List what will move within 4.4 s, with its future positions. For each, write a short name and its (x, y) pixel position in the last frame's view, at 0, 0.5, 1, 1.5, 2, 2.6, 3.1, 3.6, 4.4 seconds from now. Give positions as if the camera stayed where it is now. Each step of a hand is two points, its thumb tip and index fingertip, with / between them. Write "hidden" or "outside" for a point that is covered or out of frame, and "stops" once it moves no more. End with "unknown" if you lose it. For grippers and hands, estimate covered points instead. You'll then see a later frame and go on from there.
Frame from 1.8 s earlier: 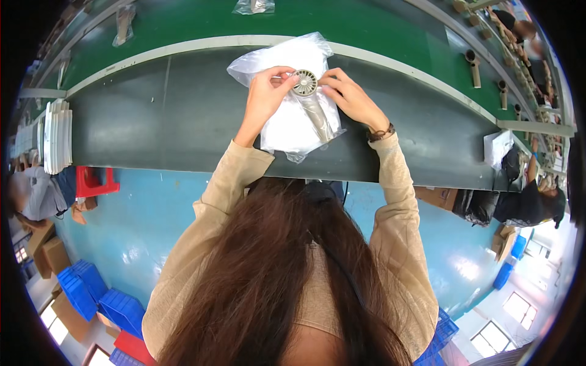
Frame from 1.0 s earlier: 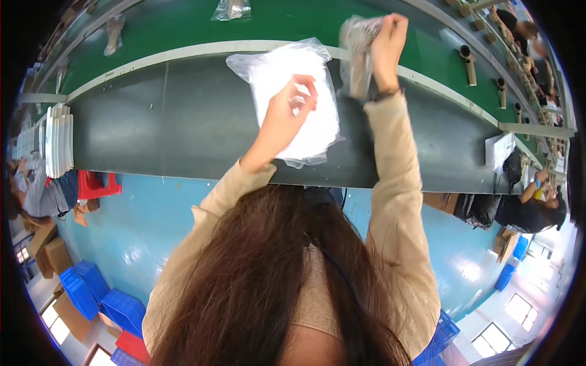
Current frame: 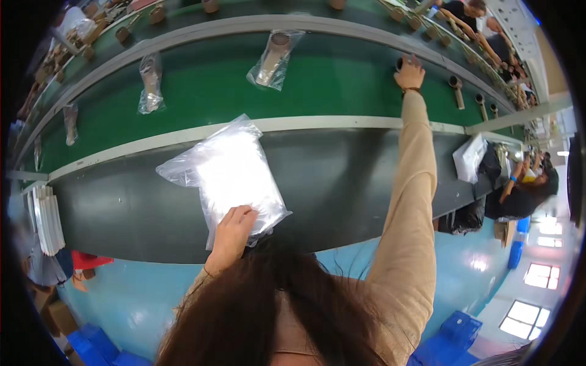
beige handheld fan: (403, 67) (403, 68) (306, 240) (297, 252) (279, 248) (272, 251) (265, 256) (242, 209) (249, 241)
clear plastic bag: hidden hidden hidden hidden hidden hidden (250, 236) (251, 207) (262, 238)
left hand: (253, 223)/(255, 213) (253, 215)/(251, 213) (262, 203)/(261, 199) (260, 199)/(260, 195) (255, 199)/(251, 195) (243, 199)/(247, 194) (251, 219)/(257, 212) (229, 175)/(227, 169) (260, 175)/(257, 168)
right hand: (402, 66)/(404, 51) (401, 58)/(406, 43) (316, 227)/(352, 217) (301, 241)/(342, 254) (279, 230)/(311, 248) (279, 233)/(318, 238) (270, 232)/(291, 241) (269, 205)/(264, 160) (259, 207)/(262, 204)

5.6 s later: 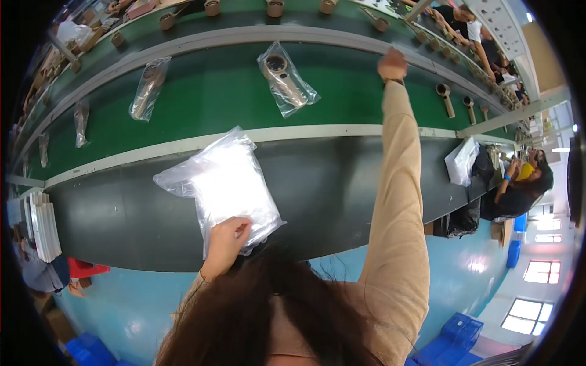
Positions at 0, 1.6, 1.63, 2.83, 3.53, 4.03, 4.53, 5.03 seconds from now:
beige handheld fan: (390, 70) (288, 205) (287, 203) (255, 198) (324, 87) (243, 73) stops
beige handheld fan: (446, 99) (446, 99) (446, 99) (446, 99) (446, 99) (446, 99) (404, 81) (403, 90)
clear plastic bag: hidden hidden hidden (257, 208) (319, 97) (240, 80) stops
left hand: (248, 227)/(247, 223) (244, 226)/(254, 204) (246, 229)/(257, 205) (225, 182)/(238, 163) (252, 230)/(253, 220) (246, 229)/(246, 224) (253, 239)/(252, 228) (251, 219)/(247, 218)
right hand: (384, 57)/(389, 51) (280, 235)/(311, 221) (275, 234)/(306, 220) (262, 203)/(263, 192) (347, 61)/(341, 63) (332, 45)/(334, 45) (404, 79)/(401, 67) (406, 78)/(403, 63)

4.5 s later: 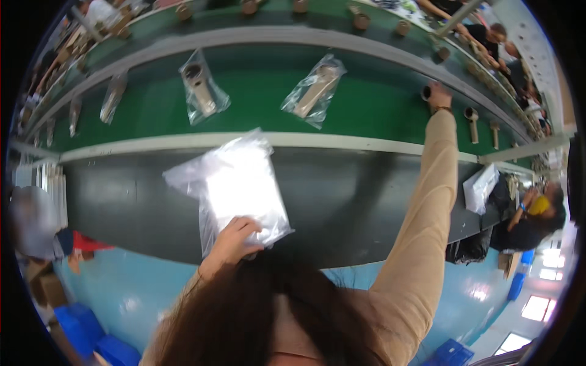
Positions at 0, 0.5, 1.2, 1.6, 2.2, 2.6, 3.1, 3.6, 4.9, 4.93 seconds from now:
beige handheld fan: (430, 96) (429, 104) (332, 242) (295, 257) (283, 263) (255, 260) (200, 226) (227, 219) (308, 81) (308, 81)
beige handheld fan: (472, 124) (472, 124) (472, 124) (472, 124) (472, 124) (472, 124) (472, 124) (472, 124) (431, 91) (429, 92)
clear plastic bag: hidden hidden hidden hidden hidden (247, 238) (223, 228) (250, 220) (305, 86) (305, 86)
left hand: (257, 240)/(258, 229) (258, 220)/(254, 218) (260, 223)/(255, 211) (265, 230)/(267, 215) (257, 228)/(254, 212) (244, 230)/(240, 213) (202, 207)/(201, 201) (227, 181)/(226, 172) (264, 233)/(263, 222) (266, 234)/(265, 223)
right hand: (431, 93)/(429, 80) (433, 92)/(431, 77) (350, 241)/(368, 231) (303, 254)/(337, 247) (289, 260)/(324, 259) (255, 247)/(273, 242) (229, 231)/(231, 192) (245, 205)/(246, 201) (419, 89)/(429, 76) (421, 91)/(431, 77)

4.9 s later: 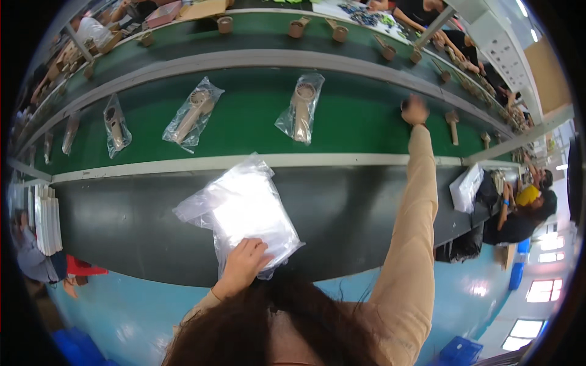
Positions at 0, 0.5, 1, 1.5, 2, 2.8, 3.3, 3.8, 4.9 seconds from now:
beige handheld fan: (408, 108) (412, 111) (333, 239) (315, 281) (309, 289) (263, 282) (257, 257) (268, 262) (289, 118)
clear plastic bag: hidden hidden hidden hidden hidden (255, 275) (263, 259) (276, 263) (289, 122)
left hand: (267, 256)/(266, 245) (264, 244)/(263, 240) (261, 241)/(264, 232) (254, 246)/(259, 233) (255, 250)/(259, 239) (259, 255)/(271, 233) (246, 215)/(262, 202) (265, 220)/(277, 205) (263, 258)/(264, 253)
right hand: (401, 109)/(410, 94) (405, 104)/(417, 94) (366, 214)/(352, 205) (330, 267)/(349, 255) (318, 275)/(346, 266) (264, 258)/(284, 235) (283, 229)/(283, 216) (293, 235)/(296, 233) (351, 79)/(355, 77)

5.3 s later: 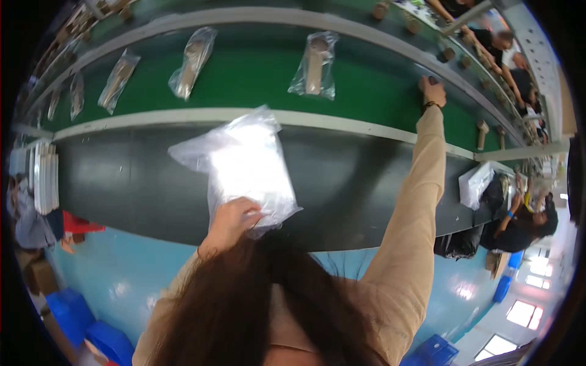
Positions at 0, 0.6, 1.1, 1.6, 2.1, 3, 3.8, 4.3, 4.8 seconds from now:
beige handheld fan: (428, 86) (354, 184) (336, 224) (331, 223) (307, 222) (254, 183) (251, 176) (246, 181) (240, 187)
clear plastic bag: hidden hidden hidden hidden hidden (239, 210) (249, 207) (250, 206) (247, 210)
left hand: (259, 215)/(257, 208) (253, 195)/(254, 192) (254, 210)/(259, 204) (252, 208)/(258, 197) (253, 214)/(264, 194) (241, 179)/(253, 156) (230, 163)/(243, 148) (233, 160)/(241, 147) (232, 160)/(235, 139)
right hand: (418, 74)/(436, 81) (384, 190)/(381, 164) (357, 237)/(362, 217) (343, 250)/(359, 224) (301, 258)/(343, 234) (254, 207)/(268, 170) (270, 190)/(268, 190) (251, 191)/(263, 155) (248, 198)/(244, 161)

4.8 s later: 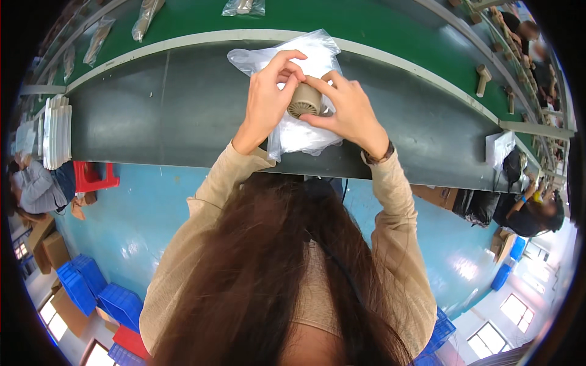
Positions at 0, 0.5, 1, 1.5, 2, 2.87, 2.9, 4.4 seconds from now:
beige handheld fan: (305, 102) (318, 109) (375, 35) (383, 10) (379, 5) stops
beige handheld fan: (483, 79) (483, 79) (483, 79) (483, 79) (483, 79) (469, 59) (467, 60) (387, 149)
clear plastic bag: (309, 126) (325, 121) (370, 42) (380, 16) (376, 8) stops
left hand: (296, 76)/(304, 55) (294, 71)/(300, 51) (321, 88)/(316, 64) (301, 127)/(303, 110) (314, 138)/(310, 120) (302, 118)/(309, 103) (303, 114)/(310, 101) (312, 115)/(312, 103)
right hand: (308, 117)/(309, 78) (336, 99)/(329, 88) (406, 11)/(399, 14) outside (426, 13)/(426, 13) (457, 56)/(454, 55) (457, 57)/(457, 56) (408, 137)/(397, 128)

